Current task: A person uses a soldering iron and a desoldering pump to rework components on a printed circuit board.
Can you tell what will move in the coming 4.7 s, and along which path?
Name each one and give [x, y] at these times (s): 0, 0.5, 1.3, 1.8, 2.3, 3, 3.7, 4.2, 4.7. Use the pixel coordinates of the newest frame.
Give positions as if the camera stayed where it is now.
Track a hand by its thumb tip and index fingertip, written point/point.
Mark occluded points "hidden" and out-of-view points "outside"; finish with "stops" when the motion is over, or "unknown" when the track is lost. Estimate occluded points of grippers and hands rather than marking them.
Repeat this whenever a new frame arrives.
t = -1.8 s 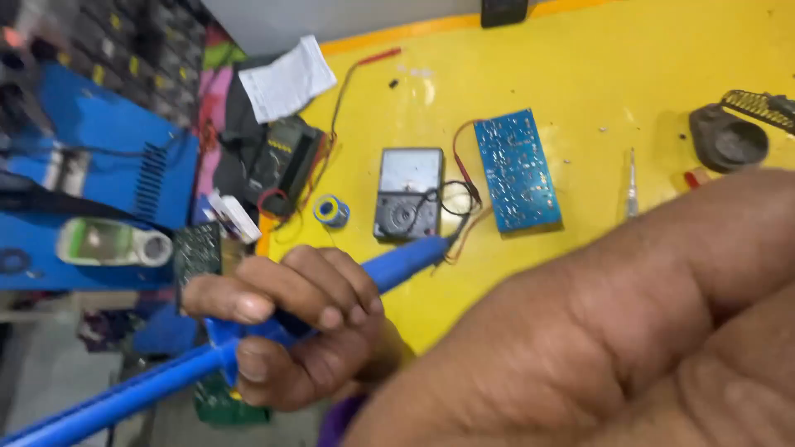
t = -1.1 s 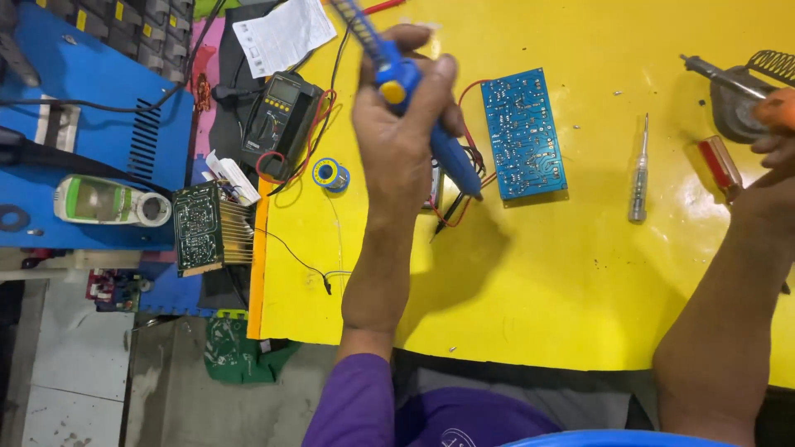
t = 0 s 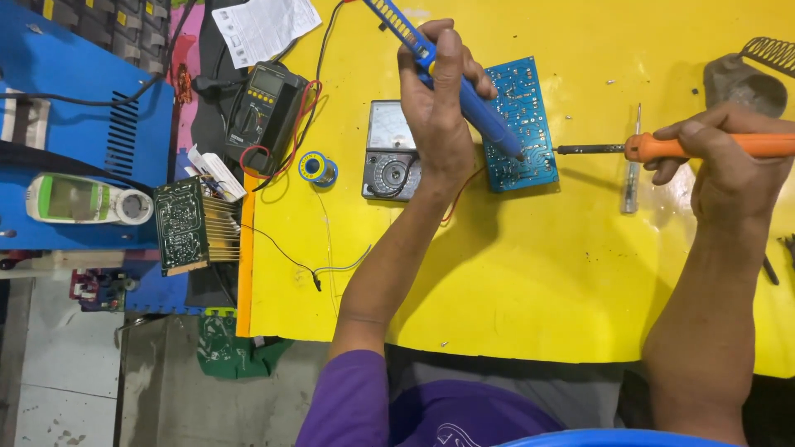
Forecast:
blue desoldering pump: [435, 66] [442, 68] [453, 72] [458, 76] [455, 73] [474, 71] [543, 213] [497, 104] [478, 87]
orange soldering iron: [648, 148] [631, 150] [628, 152] [627, 152] [627, 152] [758, 55] [606, 101] [762, 75] [572, 94]
left hand: [450, 41]/[451, 32] [456, 51]/[454, 35] [466, 58]/[466, 44] [470, 60]/[470, 47] [470, 63]/[465, 55] [509, 63]/[488, 15] [569, 208]/[576, 204] [522, 148]/[523, 116] [501, 83]/[472, 65]
right hand: [682, 129]/[668, 141] [664, 133]/[654, 146] [658, 135]/[647, 145] [655, 133]/[648, 148] [656, 135]/[646, 150] [767, 94]/[762, 53] [646, 142]/[627, 101] outside/[759, 83] [543, 141]/[565, 102]

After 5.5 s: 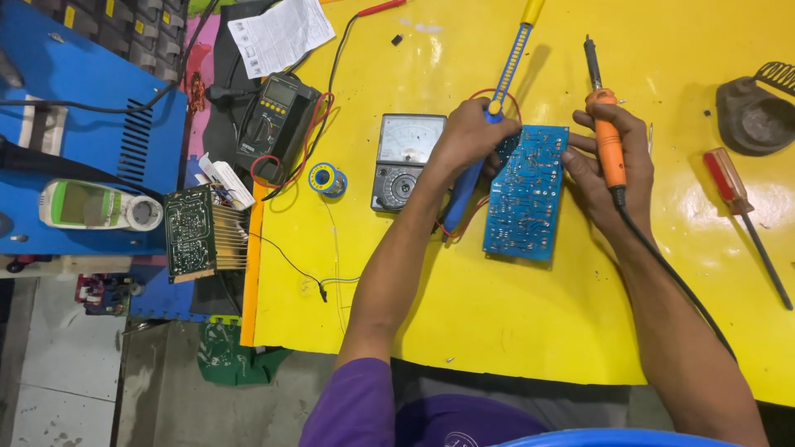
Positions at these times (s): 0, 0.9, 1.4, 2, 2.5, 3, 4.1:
blue desoldering pump: [493, 114] [437, 77] [479, 105] [487, 111] [296, 371] hidden [319, 408]
orange soldering iron: [602, 107] [725, 88] [581, 120] [579, 118] [605, 108] [639, 103] [612, 111]
blue circuit board: [525, 192] [536, 177] [534, 177] [539, 179] stops
left hand: [518, 123]/[505, 127] [478, 50]/[466, 59] [505, 102]/[487, 93] [507, 113]/[496, 102] [341, 365]/[307, 365] unknown
right hand: [566, 154]/[594, 111] [663, 145]/[717, 104] [558, 173]/[572, 128] [560, 169]/[569, 129] [579, 153]/[592, 122] [612, 138]/[631, 108] [581, 155]/[596, 124]

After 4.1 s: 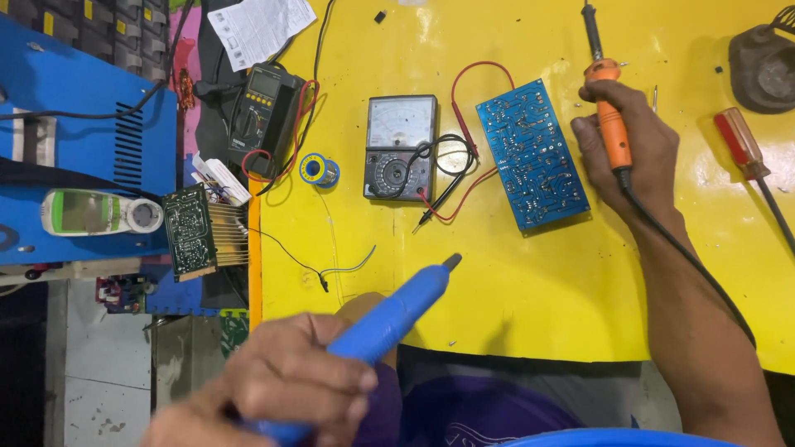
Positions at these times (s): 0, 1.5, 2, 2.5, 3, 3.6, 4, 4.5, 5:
blue desoldering pump: [292, 404] [544, 203] [477, 108] [476, 90] [367, 43] [377, 54] [394, 55] [416, 58] [413, 57]
orange soldering iron: [602, 77] [614, 89] [653, 63] [598, 84] [668, 70] [643, 117] [633, 133] [623, 136] [635, 130]
left hand: [312, 412]/[291, 441] [562, 195]/[567, 194] [486, 136]/[480, 129] [493, 111]/[481, 105] [404, 20]/[400, 23] [376, 30]/[390, 41] [394, 36]/[406, 42] [423, 41]/[433, 43] [418, 38]/[426, 36]
right hand: [571, 127]/[586, 93] [663, 120]/[632, 91] [640, 92]/[654, 69] [573, 124]/[586, 89] [674, 92]/[689, 67] [694, 81]/[673, 115] [673, 106]/[671, 127] [657, 111]/[656, 127] [676, 103]/[670, 126]

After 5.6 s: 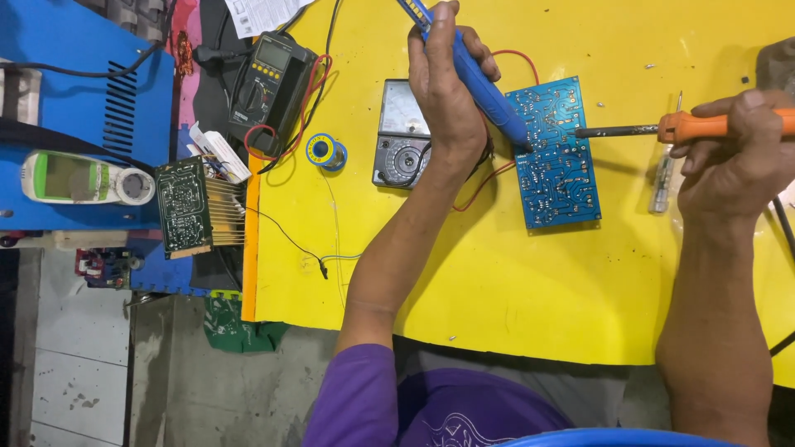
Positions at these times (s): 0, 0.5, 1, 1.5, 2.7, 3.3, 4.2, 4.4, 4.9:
blue desoldering pump: [437, 35] [439, 31] [434, 29] [432, 30] [440, 36] [449, 37] [461, 40] [463, 42] [470, 49]
orange soldering iron: [677, 128] [683, 125] [676, 125] [676, 125] [681, 127] [658, 131] [654, 135] stops
left hand: [444, 17]/[454, 14] [442, 10]/[453, 15] [440, 14]/[455, 10] [436, 15]/[453, 6] [444, 19]/[457, 15] [450, 28]/[465, 14] [467, 32]/[476, 14] [466, 33]/[479, 14] [476, 37]/[484, 25]
right hand: [743, 96]/[715, 120] [735, 97]/[703, 117] [742, 96]/[699, 115] [742, 96]/[702, 114] [742, 99]/[719, 122] [702, 98]/[684, 121] [698, 109]/[681, 128] stops

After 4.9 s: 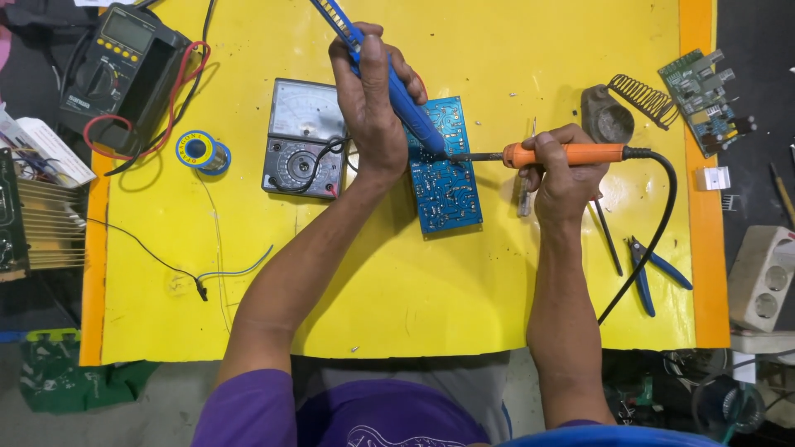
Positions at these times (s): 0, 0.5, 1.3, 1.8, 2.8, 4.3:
blue desoldering pump: [364, 57] [296, 22] [382, 99] [384, 97] [394, 139] [390, 140]
orange soldering iron: [518, 155] [549, 144] [475, 106] [486, 101] [573, 98] [413, 180]
blue spool of solder wire: [202, 153] [202, 153] [202, 153] [202, 153] [202, 153] [325, 249]
left hand: [369, 45]/[376, 36] [302, 17]/outside [410, 97]/[388, 94] [410, 93]/[389, 90] [381, 104]/[364, 68] [336, 244]/[320, 216]
right hand: [545, 134]/[537, 149] [577, 134]/[564, 145] [453, 159]/[463, 115] [464, 149]/[475, 111] [573, 123]/[576, 104] [423, 225]/[420, 198]

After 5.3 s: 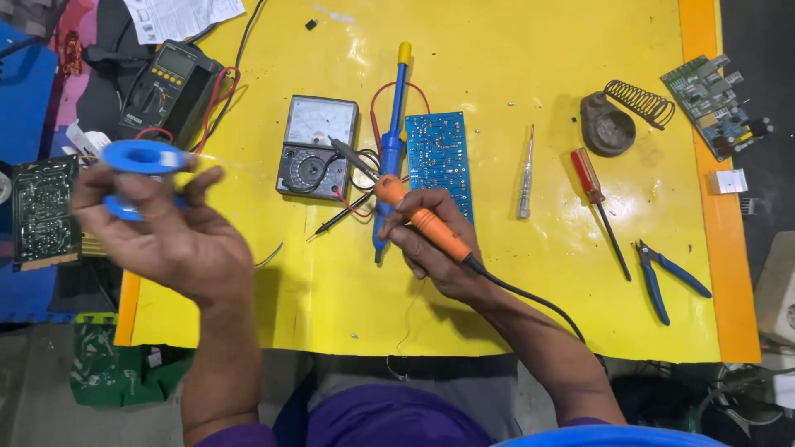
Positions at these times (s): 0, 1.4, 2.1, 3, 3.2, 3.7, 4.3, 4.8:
orange soldering iron: [393, 191] [481, 140] [473, 151] [515, 118] [493, 129] [545, 102] [490, 116] [494, 120]
blue spool of solder wire: [145, 180] [208, 200] stops
left hand: [148, 175]/[130, 166] [441, 186]/[419, 139] [441, 209]/[441, 196] [401, 172]/[395, 161] [449, 174]/[447, 147] [419, 144]/[425, 139] [429, 149]/[438, 147] [430, 151]/[439, 148]
right hand: [395, 234]/[402, 216] [458, 182]/[472, 175] [445, 195]/[466, 183] [497, 142]/[517, 143] [476, 152]/[494, 155] [535, 118]/[551, 115] [461, 156]/[479, 127] [464, 156]/[479, 138]

